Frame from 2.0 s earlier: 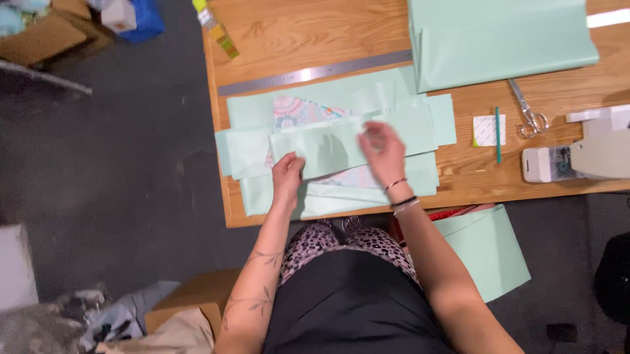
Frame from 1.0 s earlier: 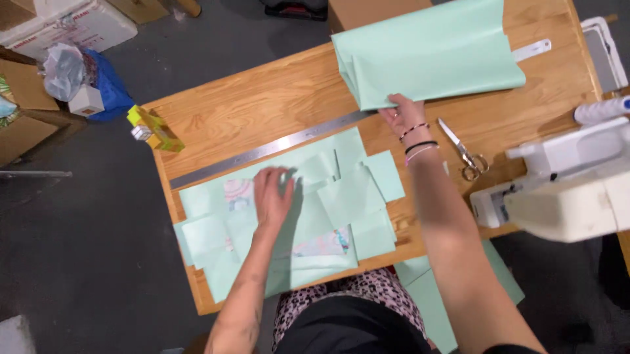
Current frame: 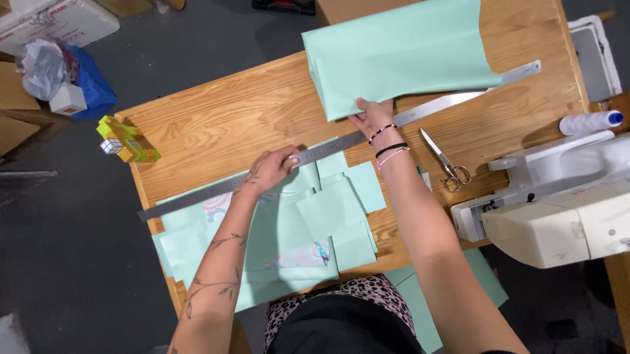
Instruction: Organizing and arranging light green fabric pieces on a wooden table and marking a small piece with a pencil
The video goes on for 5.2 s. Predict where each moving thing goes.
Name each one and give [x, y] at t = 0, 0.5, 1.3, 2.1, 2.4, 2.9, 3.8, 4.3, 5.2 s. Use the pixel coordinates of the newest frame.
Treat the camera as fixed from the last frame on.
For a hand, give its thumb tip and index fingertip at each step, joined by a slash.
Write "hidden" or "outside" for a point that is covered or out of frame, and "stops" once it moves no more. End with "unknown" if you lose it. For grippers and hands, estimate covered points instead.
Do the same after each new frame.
long metal ruler: [340, 145] [369, 155] [342, 145] [342, 140] stops
large folded mint green fabric sheet: [399, 57] [393, 77] stops
long mint green fabric strip: [300, 218] [300, 218] [300, 218] [298, 217] [296, 213] [315, 175] [275, 186] [276, 186] [276, 176]
left hand: [297, 159]/[298, 161] [291, 181]/[292, 181] [276, 172]/[273, 156] [241, 245]/[244, 240] [246, 242]/[249, 240] [132, 234]/[133, 230] [140, 208]/[135, 208] [141, 208]/[136, 208] [151, 218]/[141, 218]
right hand: [358, 99]/[373, 95] [384, 108]/[390, 111] [328, 208]/[321, 203] [235, 255]/[246, 235] [243, 256]/[248, 233] [444, 133]/[450, 128] [403, 145]/[410, 142] [403, 145]/[409, 142] [386, 166]/[409, 149]

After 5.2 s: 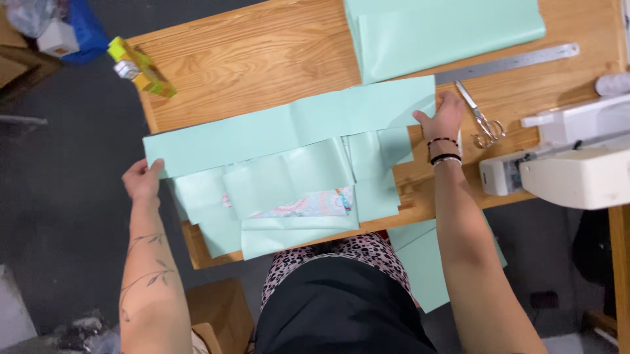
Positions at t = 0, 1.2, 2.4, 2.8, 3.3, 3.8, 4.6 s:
long mint green fabric strip: [293, 124] [281, 177] [261, 56] stops
long mint green fabric strip: [287, 178] [287, 178] [287, 178] [287, 178] [290, 177] [291, 179] [300, 199]
pastel patterned fabric piece: [305, 206] [305, 206] [305, 206] [305, 206] [260, 142] [264, 150] [260, 179]
wide mint green fabric panel: [298, 233] [298, 233] [298, 233] [298, 233] [293, 230] [293, 233] [307, 141]
left hand: [162, 157]/[152, 157] [233, 210]/[219, 207] [192, 78]/[171, 62] [224, 165]/[204, 151] [240, 179]/[224, 173] [237, 188]/[228, 171] [231, 204]/[217, 197]
right hand: [415, 113]/[441, 95] [314, 140]/[328, 117] [334, 37]/[349, 16] [393, 136]/[396, 128] [365, 160]/[374, 147] [360, 158]/[370, 140] [351, 166]/[363, 144]

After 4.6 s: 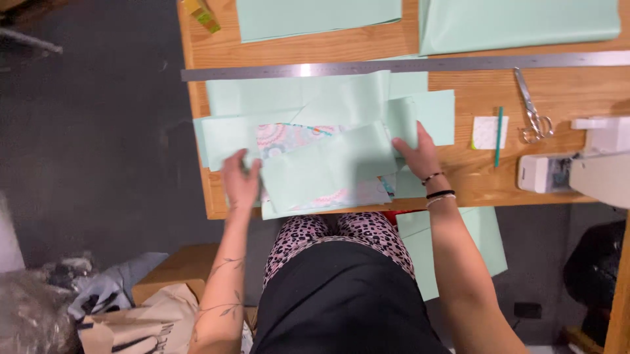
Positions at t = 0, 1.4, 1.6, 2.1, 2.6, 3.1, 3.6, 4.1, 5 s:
long mint green fabric strip: [401, 123] [449, 101] [449, 101] [449, 101] [449, 101] [441, 112] [549, 90] outside [393, 132]
long mint green fabric strip: [328, 167] [307, 166] stops
left hand: [258, 160]/[245, 151] [331, 113]/[330, 80] [361, 120]/[368, 92] [433, 157]/[442, 129] [426, 156]/[430, 126] [417, 157]/[396, 131] [415, 158]/[393, 132] [440, 125]/[428, 113] [341, 158]/[340, 154]
right hand: [390, 140]/[405, 120] [446, 123]/[451, 115] [447, 119]/[452, 117] [444, 121]/[449, 118] [439, 123]/[442, 119] [451, 119]/[457, 121] outside outside [354, 171]/[356, 157]

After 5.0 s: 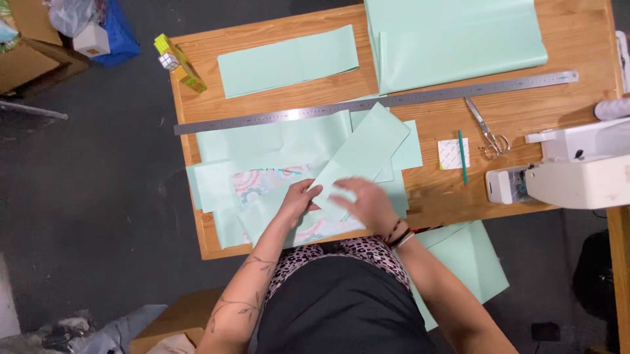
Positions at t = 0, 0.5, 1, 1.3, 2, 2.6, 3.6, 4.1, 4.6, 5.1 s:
long mint green fabric strip: [362, 157] [350, 159] [311, 96] [282, 51] [280, 57] stops
long mint green fabric strip: [271, 211] [271, 211] [271, 211] [271, 211] [271, 211] [271, 211] [290, 195] [298, 191] stops
pastel patterned fabric piece: [268, 184] [268, 184] [268, 184] [268, 184] [268, 184] [268, 184] [262, 176] [269, 163] stops
wide mint green fabric panel: [320, 140] [320, 140] [320, 140] [320, 140] [320, 140] [320, 140] [317, 135] [323, 127] stops
left hand: [322, 186]/[321, 182] [313, 192]/[308, 186] [247, 119]/[234, 106] [225, 57]/[215, 44] [246, 93]/[231, 78] [238, 111]/[227, 98] [220, 209]/[200, 209] [223, 209]/[204, 207] stops
right hand: [331, 195]/[332, 183] [384, 126]/[392, 116] [369, 81]/[371, 73] [333, 45]/[340, 34] [339, 51]/[339, 32] [335, 48]/[345, 29] [340, 182]/[356, 173] [353, 175]/[359, 158] stops

